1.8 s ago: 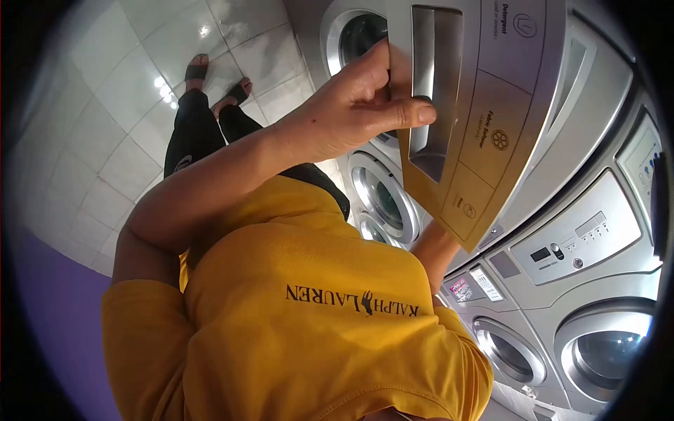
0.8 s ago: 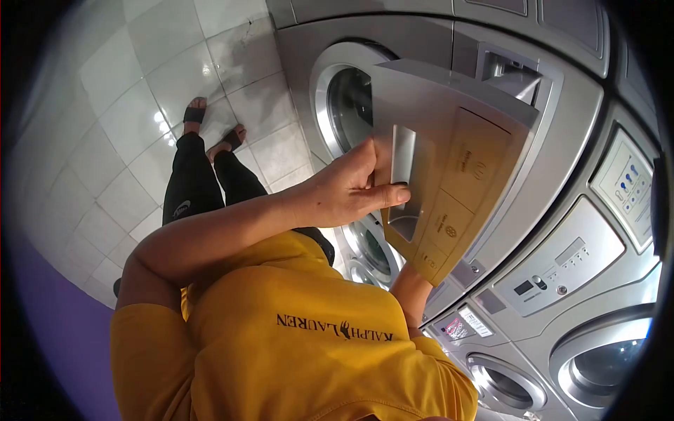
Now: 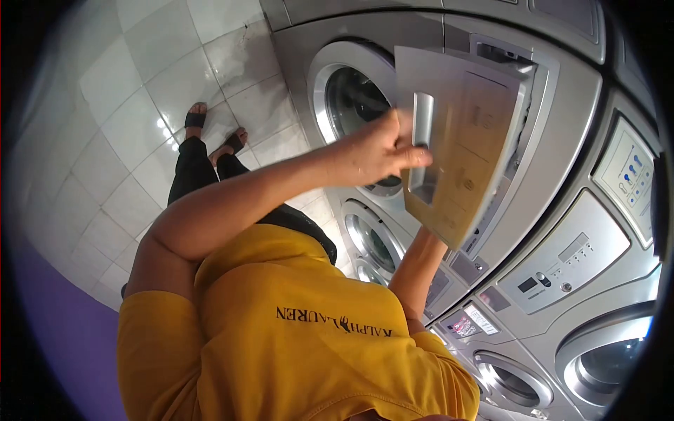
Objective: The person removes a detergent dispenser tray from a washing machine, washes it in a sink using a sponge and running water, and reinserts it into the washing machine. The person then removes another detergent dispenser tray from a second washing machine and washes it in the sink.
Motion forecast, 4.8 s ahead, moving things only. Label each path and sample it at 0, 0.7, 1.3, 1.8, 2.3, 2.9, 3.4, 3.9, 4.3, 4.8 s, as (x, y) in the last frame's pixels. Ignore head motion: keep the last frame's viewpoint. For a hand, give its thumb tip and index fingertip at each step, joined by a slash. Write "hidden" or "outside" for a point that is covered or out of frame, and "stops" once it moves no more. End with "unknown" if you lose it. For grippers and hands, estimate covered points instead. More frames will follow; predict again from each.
white detergent dispenser tray with silver front: (463, 142) (462, 134) (492, 123) (499, 113) (494, 139) (438, 291) (439, 293) (428, 314) (424, 315) (424, 292)
left hand: (433, 163)/(422, 139) (428, 148)/(416, 117) (476, 129)/(458, 117) (489, 120)/(462, 99) (483, 126)/(456, 122) (432, 291)/(432, 281) (438, 294)/(441, 283) (410, 319)/(408, 316) stops
right hand: (488, 195)/(471, 164) (482, 240)/(483, 195) (507, 209)/(504, 185) (379, 223)/(379, 215) (306, 264)/(305, 268) (299, 303)/(296, 302) (341, 305)/(338, 303) (421, 322)/(422, 319) (429, 292)/(437, 289) (434, 270)/(439, 265)

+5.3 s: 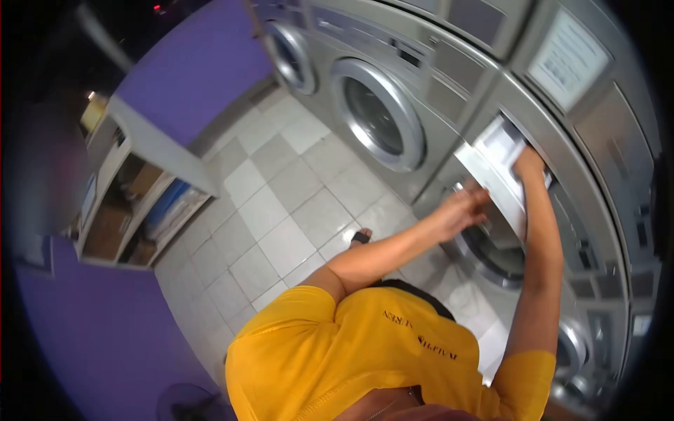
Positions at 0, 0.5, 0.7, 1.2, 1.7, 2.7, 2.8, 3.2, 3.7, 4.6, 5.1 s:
white detergent dispenser tray with silver front: (501, 163) (503, 168) (505, 168) (501, 168) (504, 171) (496, 190) (493, 188) (482, 191) (479, 218) (547, 388) outside
left hand: (481, 193)/(486, 193) (485, 187)/(487, 197) (486, 186)/(488, 197) (490, 189)/(492, 194) (490, 193)/(493, 196) (455, 220)/(455, 208) (454, 220)/(455, 208) (427, 222)/(432, 209) (412, 233)/(423, 222) (537, 366)/(537, 361) (560, 409)/(558, 406)
right hand: (522, 153)/(528, 146) (521, 153)/(527, 148) (525, 150)/(526, 148) (523, 152)/(525, 149) (518, 157)/(523, 154) (510, 199)/(543, 197) (513, 206)/(536, 212) (502, 213)/(511, 205) (490, 252)/(506, 250) (535, 406)/(530, 411) outside

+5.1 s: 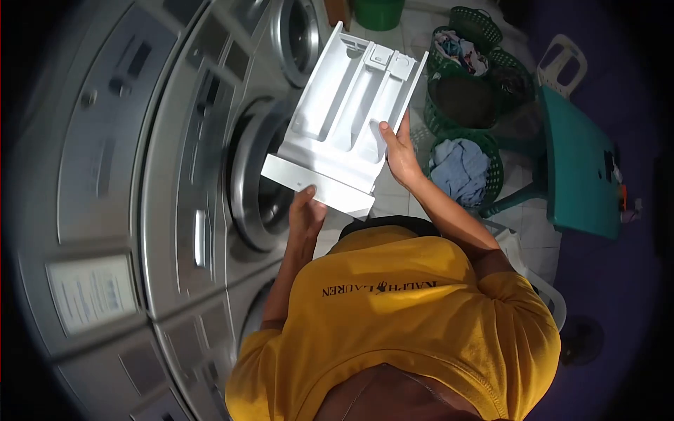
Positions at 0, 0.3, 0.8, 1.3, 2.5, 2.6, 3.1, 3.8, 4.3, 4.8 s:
white detergent dispenser tray with silver front: (348, 118) (387, 44) outside outside outside outside outside outside outside outside
left hand: (314, 189)/(314, 163) (348, 96)/(348, 85) outside outside outside outside outside outside outside outside
right hand: (384, 121)/(402, 104) (419, 55)/(428, 50) outside outside outside outside outside outside outside outside

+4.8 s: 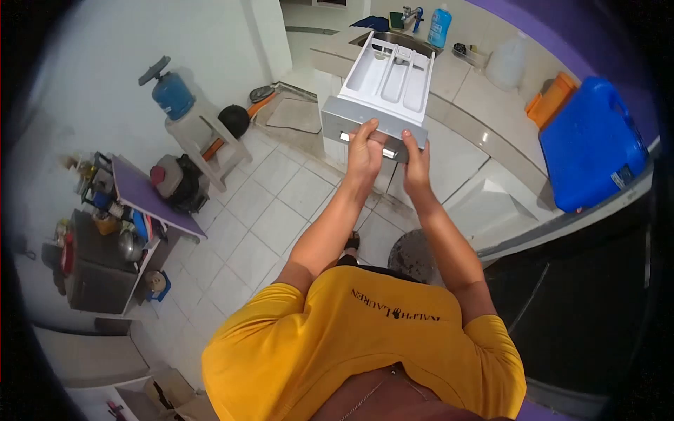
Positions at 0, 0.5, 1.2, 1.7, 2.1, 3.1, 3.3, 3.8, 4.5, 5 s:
white detergent dispenser tray with silver front: (383, 93) (406, 42) (414, 53) (403, 48) (401, 43) stops
green and yellow sponge: (397, 20) (397, 20) (397, 20) (397, 20) (397, 20) (401, 27) (416, 42) (410, 42) (406, 47) (393, 42)
left hand: (376, 122)/(372, 115) (411, 51)/(410, 53) (409, 44)/(415, 47) (400, 9)/(403, 2) (413, 12)/(414, 11) (400, 32)/(401, 22) (413, 46)/(418, 37) (408, 44)/(415, 39) (405, 49)/(407, 45) (393, 44)/(393, 42)
right hand: (407, 134)/(409, 127) (439, 50)/(434, 59) (442, 35)/(440, 43) (433, 28)/(437, 39) (418, 34)/(435, 40) (422, 32)/(434, 37) stops

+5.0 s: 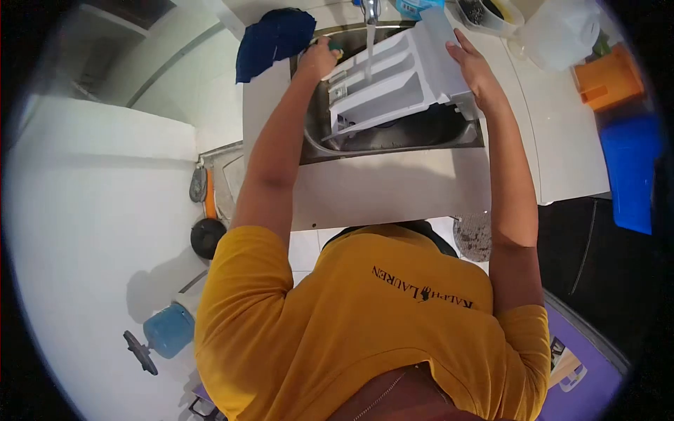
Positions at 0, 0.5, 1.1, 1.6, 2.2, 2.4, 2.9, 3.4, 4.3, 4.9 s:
white detergent dispenser tray with silver front: (398, 79) (404, 85) (413, 83) (398, 77) (395, 78) (396, 77) (400, 78) (407, 74) stops
green and yellow sponge: (334, 49) (347, 72) (392, 66) (384, 45) (397, 45) (368, 56) (385, 51) (400, 38) (383, 64) (367, 82)
left hand: (342, 59)/(331, 48) (352, 72)/(340, 68) (389, 77)/(388, 60) (385, 52)/(376, 40) (397, 51)/(385, 41) (379, 61)/(370, 51) (383, 55)/(376, 46) (403, 45)/(389, 34) (390, 71)/(378, 55) (377, 82)/(363, 77)

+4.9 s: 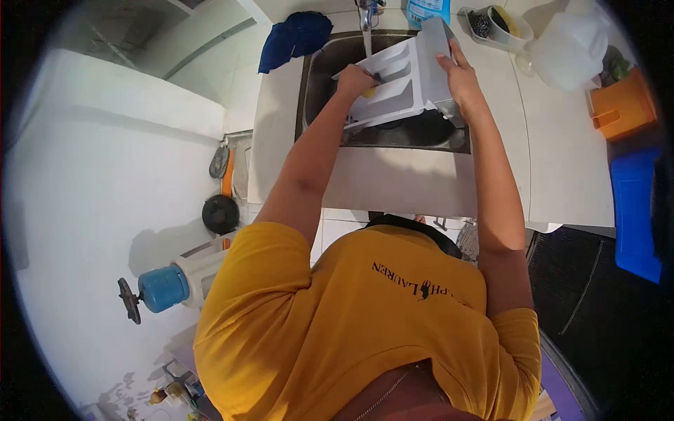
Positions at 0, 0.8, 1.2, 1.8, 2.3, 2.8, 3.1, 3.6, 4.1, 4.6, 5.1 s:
white detergent dispenser tray with silver front: (402, 80) (398, 83) (399, 85) (398, 84) (399, 86) (398, 87) (400, 87) (393, 81) (389, 86) (419, 87) (422, 82)
green and yellow sponge: (372, 84) (366, 82) (383, 79) (340, 101) (339, 92) (333, 102) (345, 91) (397, 97) (376, 108) (372, 96) (362, 69)
left hand: (380, 85)/(369, 79) (371, 84)/(369, 82) (385, 83)/(390, 78) (345, 99)/(342, 88) (341, 89)/(337, 79) (340, 96)/(339, 85) (348, 96)/(344, 84) (396, 104)/(394, 90) (378, 113)/(374, 105) (370, 94)/(368, 82) (364, 74)/(353, 65)
right hand: (440, 55)/(451, 42) (440, 55)/(451, 43) (440, 55)/(450, 43) (444, 57)/(452, 43) (443, 56)/(452, 40) (443, 57)/(452, 42) (445, 56)/(451, 42) (439, 56)/(449, 43) (435, 54)/(441, 52) (454, 88)/(464, 86) (463, 105)/(476, 101)

